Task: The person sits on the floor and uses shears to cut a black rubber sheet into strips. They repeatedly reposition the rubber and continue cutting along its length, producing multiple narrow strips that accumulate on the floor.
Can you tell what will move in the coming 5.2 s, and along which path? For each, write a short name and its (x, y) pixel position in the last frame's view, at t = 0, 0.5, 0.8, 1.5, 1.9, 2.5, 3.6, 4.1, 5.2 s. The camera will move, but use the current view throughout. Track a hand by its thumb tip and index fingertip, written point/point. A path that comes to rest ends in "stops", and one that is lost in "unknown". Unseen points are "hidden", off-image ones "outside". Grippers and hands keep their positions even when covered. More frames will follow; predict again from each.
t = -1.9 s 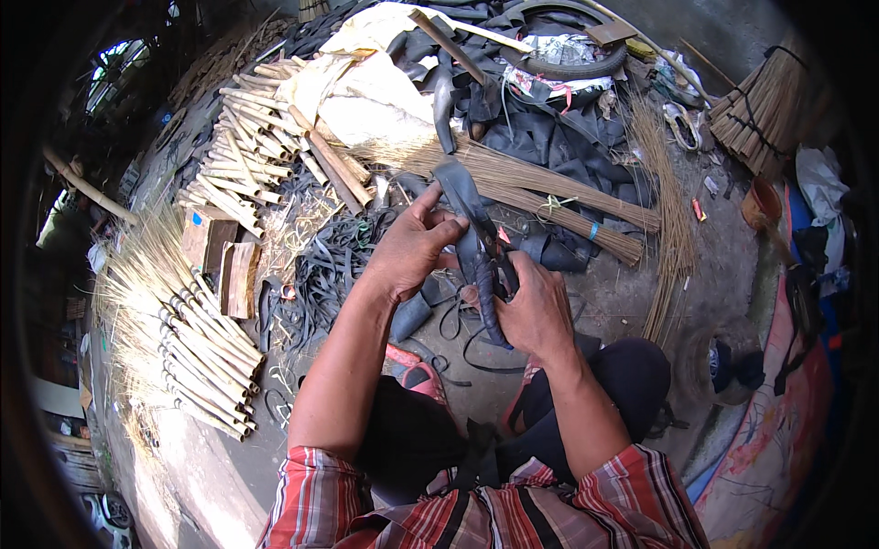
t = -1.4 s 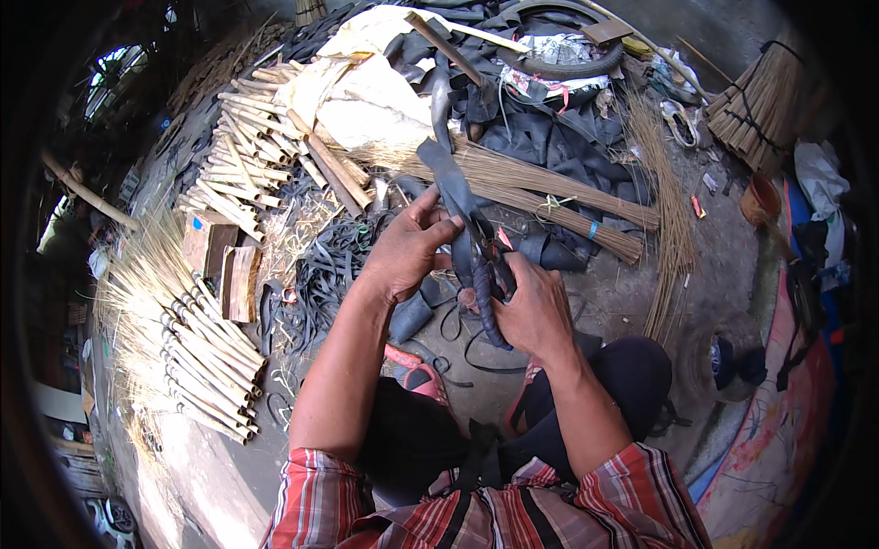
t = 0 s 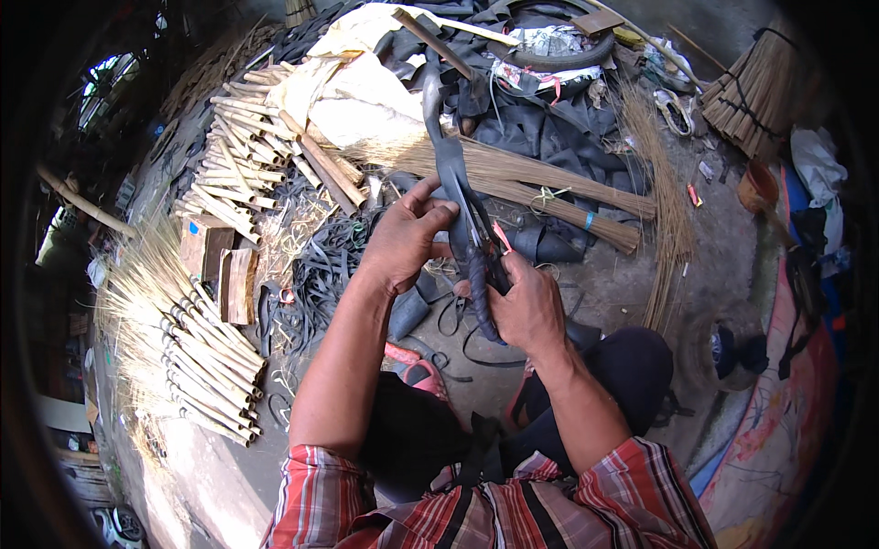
shears with wrapped handles: (479, 246) (482, 244) (478, 244) (491, 236) (532, 218) (662, 226) (693, 172) (523, 224) (470, 242)
narrow black rubber strip: (455, 185) (460, 186) (463, 193) (474, 204) (480, 206) (537, 262) (553, 178) (452, 149) (437, 186)
left hand: (453, 202)/(452, 178) (457, 206)/(460, 185) (456, 201)/(461, 181) (467, 223)/(465, 195) (476, 222)/(482, 200) (511, 269)/(515, 261) (515, 188)/(525, 202) (455, 154)/(458, 149) (435, 200)/(419, 181)
right hand: (454, 289)/(499, 275) (459, 285)/(499, 273) (453, 283)/(492, 271) (469, 274)/(502, 271) (494, 253)/(510, 256) (601, 222)/(611, 219) (660, 172)/(655, 175) (509, 261)/(517, 263) (458, 283)/(478, 279)

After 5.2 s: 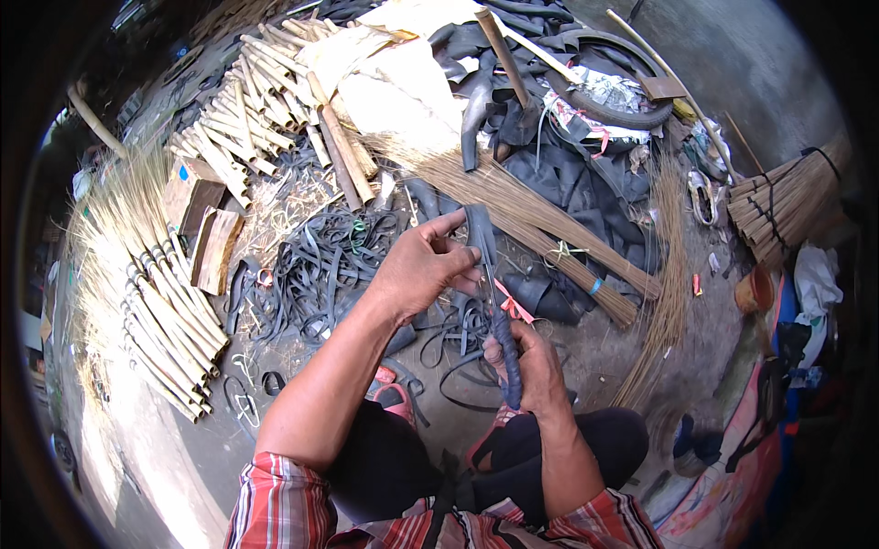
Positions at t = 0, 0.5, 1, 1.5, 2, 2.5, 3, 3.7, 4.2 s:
narrow black rubber strip: (479, 236) (491, 233) (499, 249) (506, 250) (505, 249) (503, 245) stops
left hand: (477, 256)/(457, 219) (498, 258)/(483, 228) (497, 271)/(503, 233) (506, 269)/(507, 233) (505, 265)/(515, 239) (503, 261)/(510, 233) (501, 259)/(514, 241) (494, 248)/(505, 224) (499, 256)/(505, 225)
right hand: (475, 350)/(493, 345) (484, 352)/(504, 349) (483, 352)/(501, 348) (487, 349)/(507, 338) (485, 350)/(508, 335) (481, 351)/(511, 340) (482, 352)/(514, 345) stops

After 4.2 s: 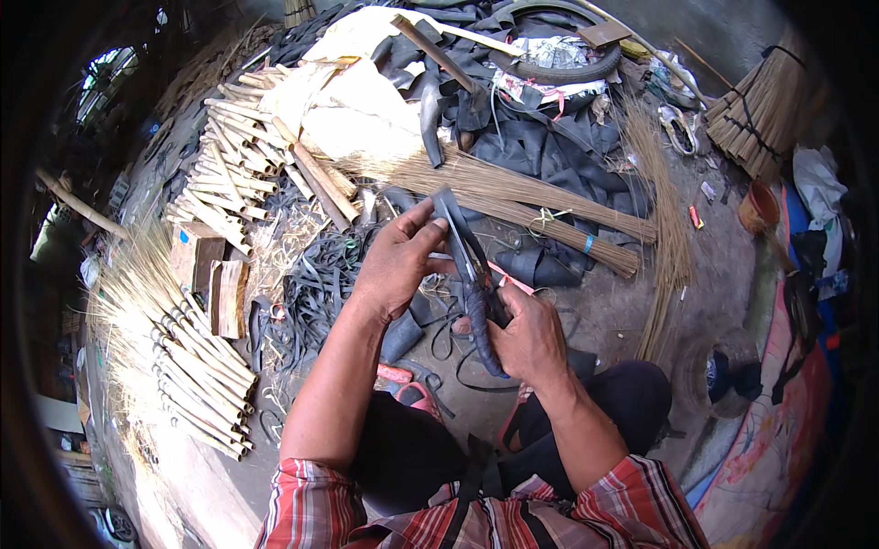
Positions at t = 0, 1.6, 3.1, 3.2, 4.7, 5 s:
shears with wrapped handles: (474, 277) (483, 272) (488, 261) (487, 261) (486, 283) (485, 281)
narrow black rubber strip: (448, 214) (461, 210) (490, 209) (490, 208) (433, 204) (452, 217)
left hand: (448, 229)/(453, 200) (464, 238)/(471, 209) (471, 211)/(486, 210) (473, 210)/(488, 212) (430, 210)/(425, 203) (447, 225)/(438, 203)
right hand: (452, 326)/(496, 313) (456, 316)/(505, 294) (522, 286)/(488, 282) (520, 289)/(487, 283) (477, 332)/(484, 310) (470, 324)/(484, 304)

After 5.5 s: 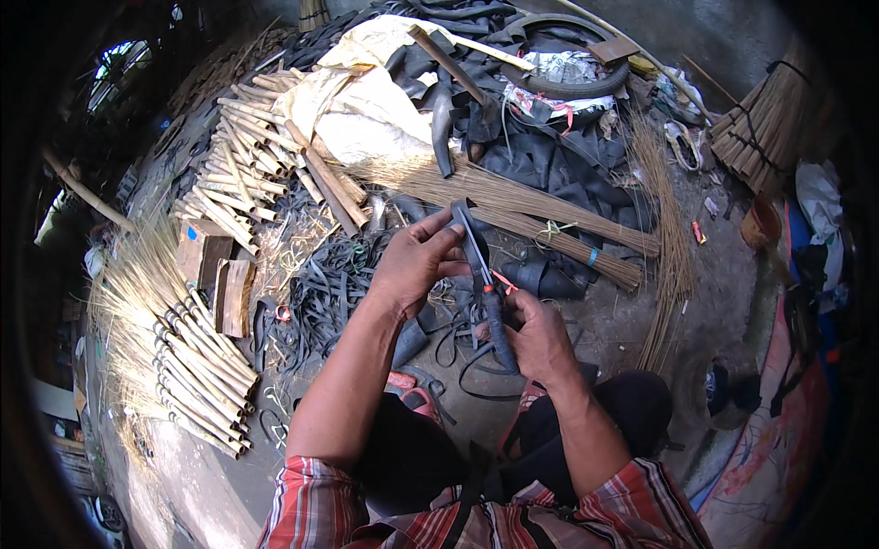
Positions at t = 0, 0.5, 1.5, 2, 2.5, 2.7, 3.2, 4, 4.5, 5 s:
shears with wrapped handles: (489, 287) (490, 284) (490, 282) (487, 283) (490, 282) (492, 281) (568, 256) (682, 254) (686, 259) (665, 246)
narrow black rubber strip: (466, 226) (464, 214) (470, 217) (471, 227) (475, 233) (478, 247) (523, 260) hidden hidden hidden
wide black rubber sheet: (586, 372) (586, 372) (586, 372) (586, 372) (586, 372) (586, 372) (586, 372) (549, 371) (563, 346) (563, 287)
left hand: (461, 235)/(457, 209) (467, 241)/(468, 214) (470, 244)/(476, 218) (471, 244)/(483, 227) (473, 242)/(483, 221) (477, 241)/(484, 222) (522, 253)/(521, 222) (516, 358)/(509, 361) (548, 318)/(543, 322) (562, 258)/(563, 252)
right hand: (473, 331)/(498, 318) (468, 330)/(504, 305) (462, 326)/(509, 302) (456, 326)/(506, 304) (459, 323)/(505, 305) (468, 325)/(507, 309) (541, 292)/(545, 287) (655, 275)/(655, 272) (657, 279)/(658, 284) (621, 273)/(637, 259)

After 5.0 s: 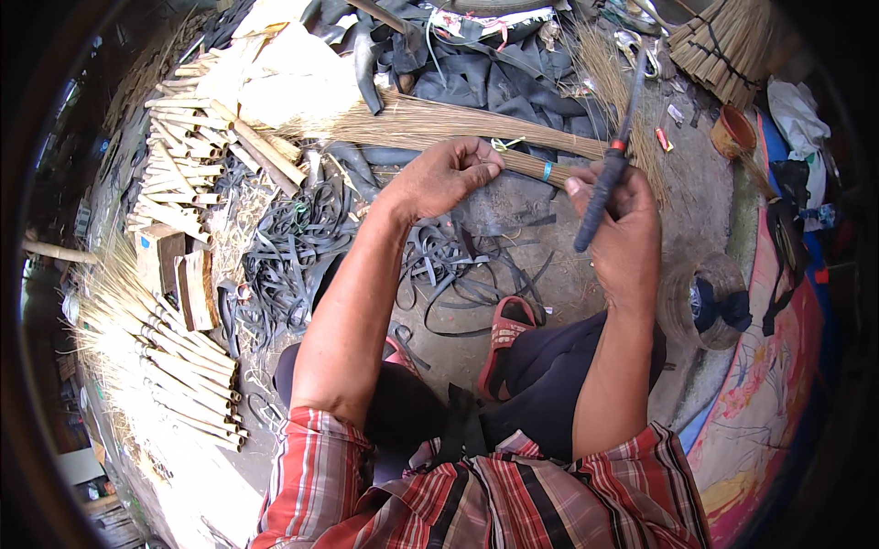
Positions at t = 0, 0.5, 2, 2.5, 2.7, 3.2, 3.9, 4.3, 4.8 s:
shears with wrapped handles: (618, 145) (513, 135) (405, 233) (409, 237) (404, 234) (409, 221) (419, 210) (418, 202) (415, 200)
wide black rubber sheet: (505, 206) (454, 248) (298, 162) (305, 172) (311, 173) (340, 179) (355, 178) (366, 177) (362, 177)
left hand: (498, 174)/(500, 168) (431, 149)/(428, 176) (329, 165)/(328, 149) (333, 171)/(334, 160) (339, 175)/(336, 163) (366, 189)/(366, 173) (378, 170)/(377, 157) (397, 181)/(390, 165) (390, 174)/(389, 163)
right hand: (566, 181)/(585, 163) (478, 194)/(497, 176) (403, 299)/(403, 266) (407, 297)/(409, 272) (399, 288)/(406, 268) (401, 270)/(412, 256) (403, 260)/(416, 248) (402, 247)/(417, 239) (399, 249)/(416, 239)

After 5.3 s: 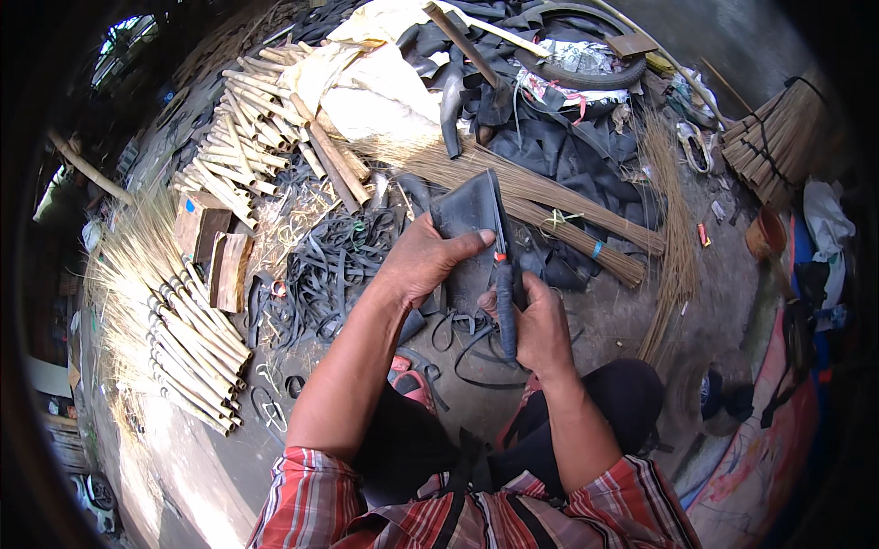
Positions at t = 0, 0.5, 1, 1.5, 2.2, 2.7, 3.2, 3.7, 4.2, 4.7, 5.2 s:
shears with wrapped handles: (501, 257) (476, 290) (503, 261) (494, 268) (489, 267) (493, 270) (497, 262) (492, 263) (489, 263) (484, 265) (483, 268)
wide black rubber sheet: (467, 226) (423, 202) (462, 229) (454, 226) (451, 220) (455, 237) (461, 224) (456, 223) (447, 218) (437, 198) (435, 200)
left hand: (493, 239)/(491, 223) (444, 193)/(440, 182) (488, 237)/(486, 218) (474, 215)/(469, 199) (468, 218)/(467, 200) (467, 217)/(466, 197) (484, 238)/(483, 212) (481, 241)/(479, 209) (472, 236)/(468, 207) (462, 224)/(458, 200) (453, 210)/(449, 189)
right hand: (481, 297)/(495, 293) (462, 335)/(466, 325) (487, 300)/(485, 293) (467, 310)/(486, 302) (459, 317)/(495, 290) (464, 313)/(503, 302) (471, 307)/(512, 288) (459, 312)/(509, 286) (453, 313)/(504, 284) (453, 314)/(502, 291) (455, 316)/(501, 297)

